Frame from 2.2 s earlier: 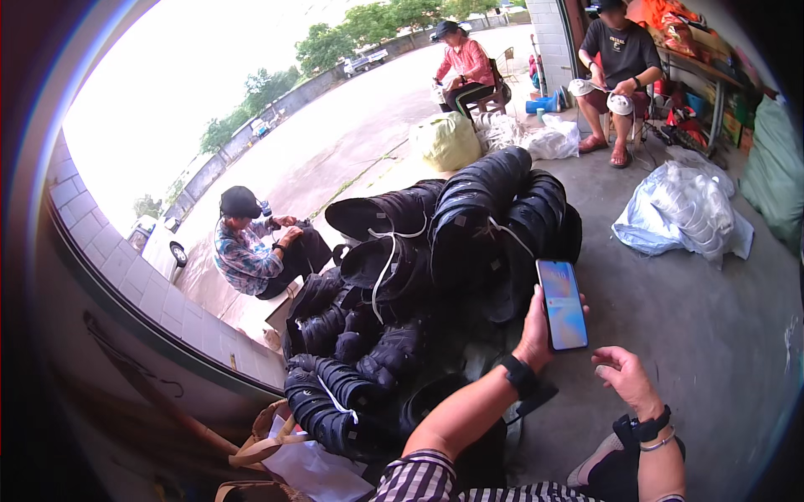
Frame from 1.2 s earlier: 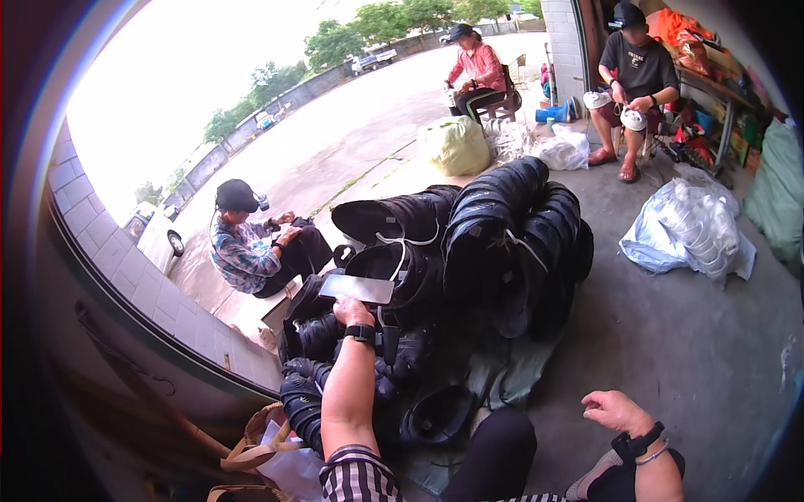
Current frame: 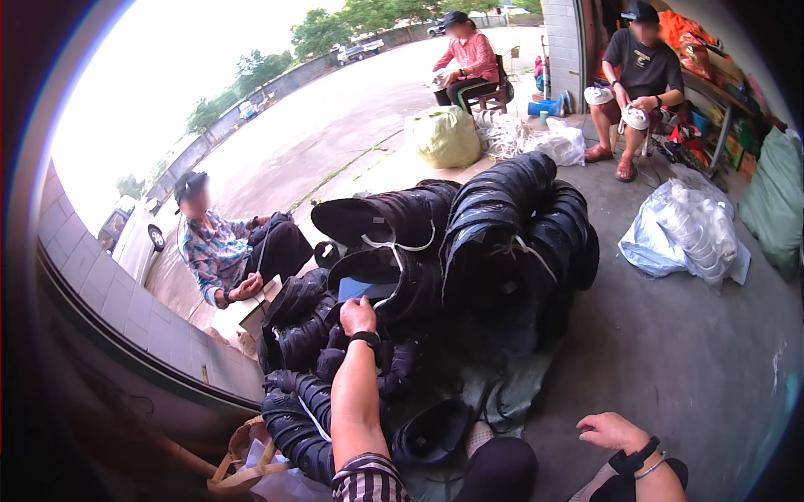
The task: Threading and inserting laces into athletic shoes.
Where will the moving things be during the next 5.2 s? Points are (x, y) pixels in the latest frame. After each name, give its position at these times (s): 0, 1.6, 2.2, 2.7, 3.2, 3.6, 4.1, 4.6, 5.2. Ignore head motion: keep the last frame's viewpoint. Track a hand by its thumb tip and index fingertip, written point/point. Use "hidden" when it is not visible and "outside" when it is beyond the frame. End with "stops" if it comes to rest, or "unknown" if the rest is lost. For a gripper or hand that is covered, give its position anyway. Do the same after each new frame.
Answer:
left hand: (366, 296)/(362, 303) outside unknown
right hand: (581, 437)/(579, 427) (665, 468)/(668, 456) (657, 468)/(660, 460) (655, 473)/(659, 466) (663, 483)/(665, 477) (668, 488)/(670, 482) (664, 490)/(666, 485) (662, 489)/(666, 483) (664, 481)/(665, 477)

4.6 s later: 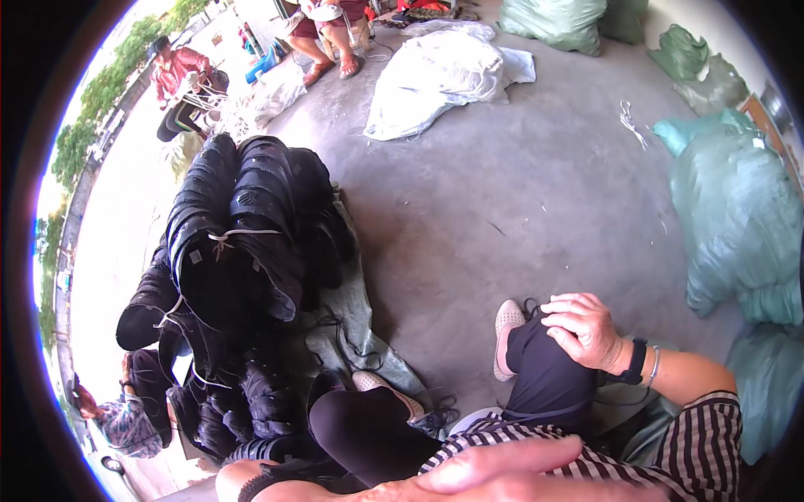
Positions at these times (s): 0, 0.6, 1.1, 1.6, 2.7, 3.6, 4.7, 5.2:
right hand: (553, 331)/(552, 323) (548, 322)/(545, 318) (546, 315)/(542, 311) (543, 317)/(542, 314) (543, 306)/(540, 303) (562, 290)/(554, 291) (558, 312)/(556, 280) (552, 362)/(557, 328)

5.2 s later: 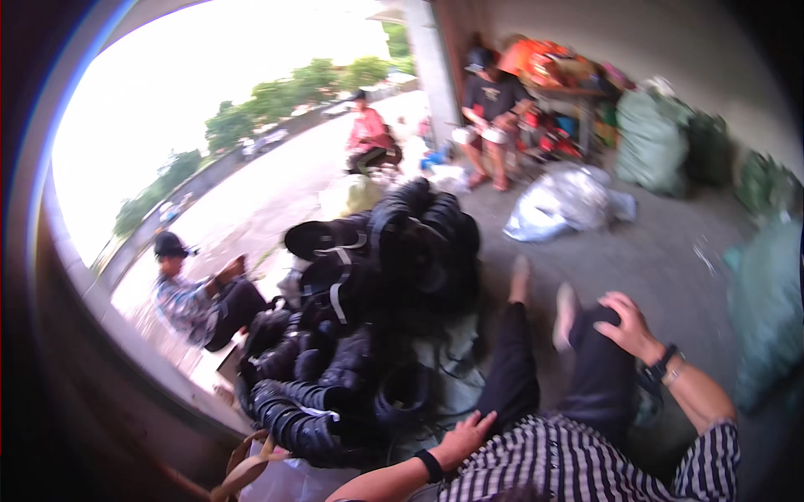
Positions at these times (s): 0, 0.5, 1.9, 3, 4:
open pale green woven sack: hidden (674, 416) (674, 416) (674, 416) (652, 452)
left hand: (488, 441)/(494, 412) (480, 439)/(487, 430) (499, 414)/(497, 434) (493, 428)/(485, 420) (473, 424)/(472, 416)
right hand: (599, 327)/(602, 303) (554, 378)/(552, 344) (479, 346)/(475, 356) (578, 458)/(578, 453) (648, 450)/(646, 451)

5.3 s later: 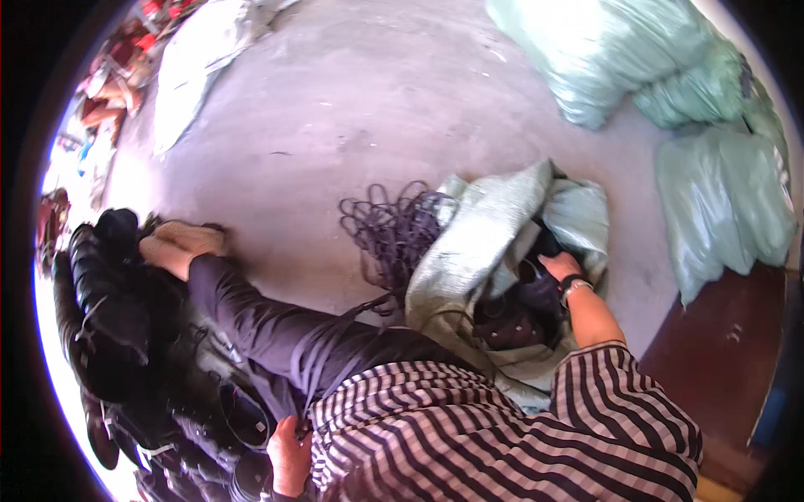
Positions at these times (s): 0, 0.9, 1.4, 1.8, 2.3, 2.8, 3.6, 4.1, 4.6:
stack of dark shoe uppers: (540, 279) (634, 265) (317, 212) (163, 299) (208, 402) (226, 421) (247, 459) (247, 482) outside
left hand: (308, 434)/(296, 424) (331, 417)/(309, 396) (335, 417)/(299, 394) (317, 404)/(277, 383) (221, 395)/(239, 352) (214, 410)/(227, 370) (217, 451)/(222, 407) (213, 471)/(212, 418) outside/(203, 450)
right hand: (539, 256)/(551, 264) (659, 270)/(665, 265) (380, 220)/(367, 202) (222, 288)/(208, 275) (207, 334)/(184, 337) (238, 358)/(214, 360) (307, 301)/(284, 293) (310, 348)/(292, 342) (300, 429)/(266, 417)

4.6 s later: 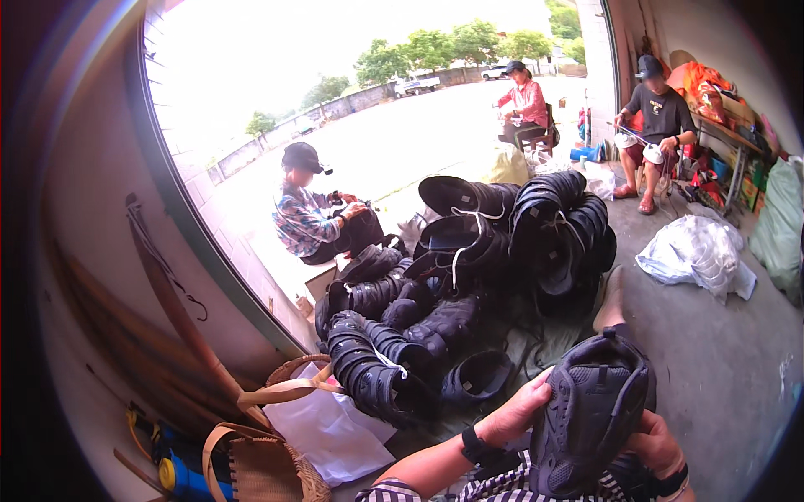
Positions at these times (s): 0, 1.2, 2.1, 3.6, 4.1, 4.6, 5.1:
stack of dark shoe uppers: (590, 414) (599, 379) (612, 370) (610, 380) (612, 386) (612, 377) (612, 377)
left hand: (548, 382)/(579, 365) (588, 323)/(595, 338) (601, 338)/(605, 331) (595, 405)/(588, 343) (596, 400)/(591, 344) (523, 457)/(529, 449) (555, 408)/(566, 403)
right hand: (620, 443)/(615, 419) (630, 394)/(634, 373) (637, 368)/(637, 361) (619, 373)/(613, 346) (625, 386)/(629, 373) (611, 466)/(614, 462) (655, 431)/(651, 428)

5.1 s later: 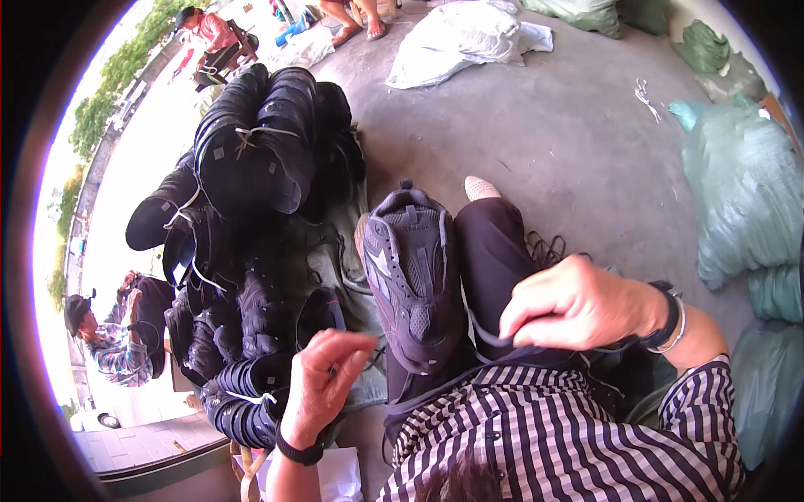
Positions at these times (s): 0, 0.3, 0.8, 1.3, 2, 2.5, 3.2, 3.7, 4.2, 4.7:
stack of dark shoe uppers: (411, 279) (411, 279) (411, 279) (411, 279) (411, 279) (417, 282) (425, 275) stops
dark flat shoelace: (492, 339) (474, 320) (422, 227) (542, 217) (544, 263) (443, 271) (469, 304) stops
left hand: (375, 367)/(381, 351) (465, 331)/(465, 324) (268, 298)/(275, 303) (345, 275)/(356, 282) (414, 283)/(413, 266) (416, 256)/(385, 207) (425, 301)/(398, 245) (431, 312)/(404, 254) (437, 321)/(404, 253) (439, 322)/(407, 254)
right hand: (522, 338)/(513, 336) (492, 321)/(490, 315) (654, 152)/(640, 134) (658, 194)/(654, 174) (592, 233)/(590, 234) (445, 226)/(444, 227) (476, 289)/(475, 283) (465, 288)/(470, 283) stops

